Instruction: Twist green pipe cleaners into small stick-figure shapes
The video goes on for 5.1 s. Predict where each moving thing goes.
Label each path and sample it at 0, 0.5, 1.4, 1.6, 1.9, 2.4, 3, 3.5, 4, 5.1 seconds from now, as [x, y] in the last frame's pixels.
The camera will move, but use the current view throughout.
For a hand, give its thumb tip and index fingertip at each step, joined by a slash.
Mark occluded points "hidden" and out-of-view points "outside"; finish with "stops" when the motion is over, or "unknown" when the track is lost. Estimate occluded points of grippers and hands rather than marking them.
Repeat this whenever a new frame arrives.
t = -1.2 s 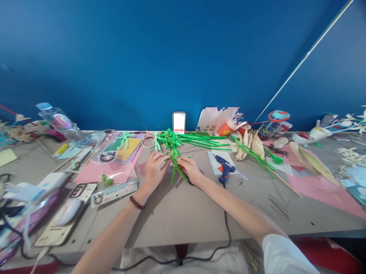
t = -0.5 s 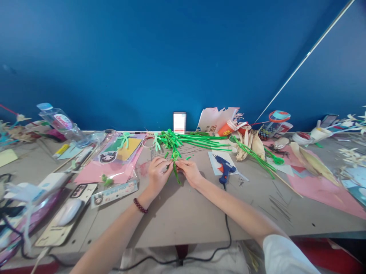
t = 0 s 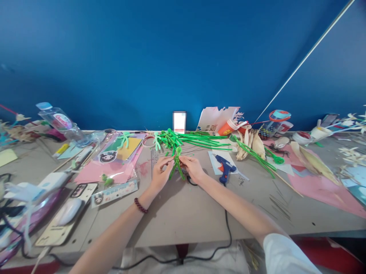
green pipe cleaner stick figure: [177, 162] [178, 162] [176, 161] [176, 161] [175, 162] [175, 162] [178, 161] [179, 161] [180, 158] [182, 154]
left hand: [173, 162]/[176, 159] [177, 163]/[177, 161] [174, 161]/[173, 158] [173, 162]/[174, 159] [174, 162]/[174, 162] [173, 161]/[175, 161] [179, 166]/[179, 160] [177, 165]/[179, 163] [178, 166]/[177, 162] [177, 169]/[182, 164]
right hand: [179, 157]/[179, 162] [181, 156]/[180, 160] [178, 162]/[179, 163] [178, 163]/[179, 163] [178, 165]/[181, 165] [178, 160]/[180, 161] [181, 156]/[180, 159] [179, 160]/[180, 159] [181, 157]/[184, 155] [187, 151]/[190, 153]

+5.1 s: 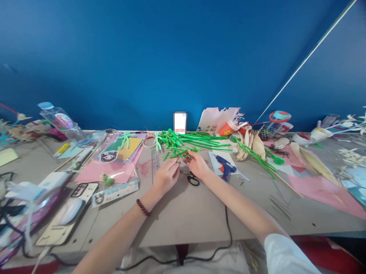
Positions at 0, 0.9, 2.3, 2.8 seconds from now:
green pipe cleaner stick figure: [182, 154] [182, 158] [185, 146] hidden
left hand: [177, 169]/[183, 164] [180, 167]/[181, 164] [172, 161]/[174, 165] [171, 162]/[170, 165]
right hand: [188, 151]/[190, 153] [185, 152]/[186, 155] [185, 144]/[185, 145] [156, 126]/[162, 127]

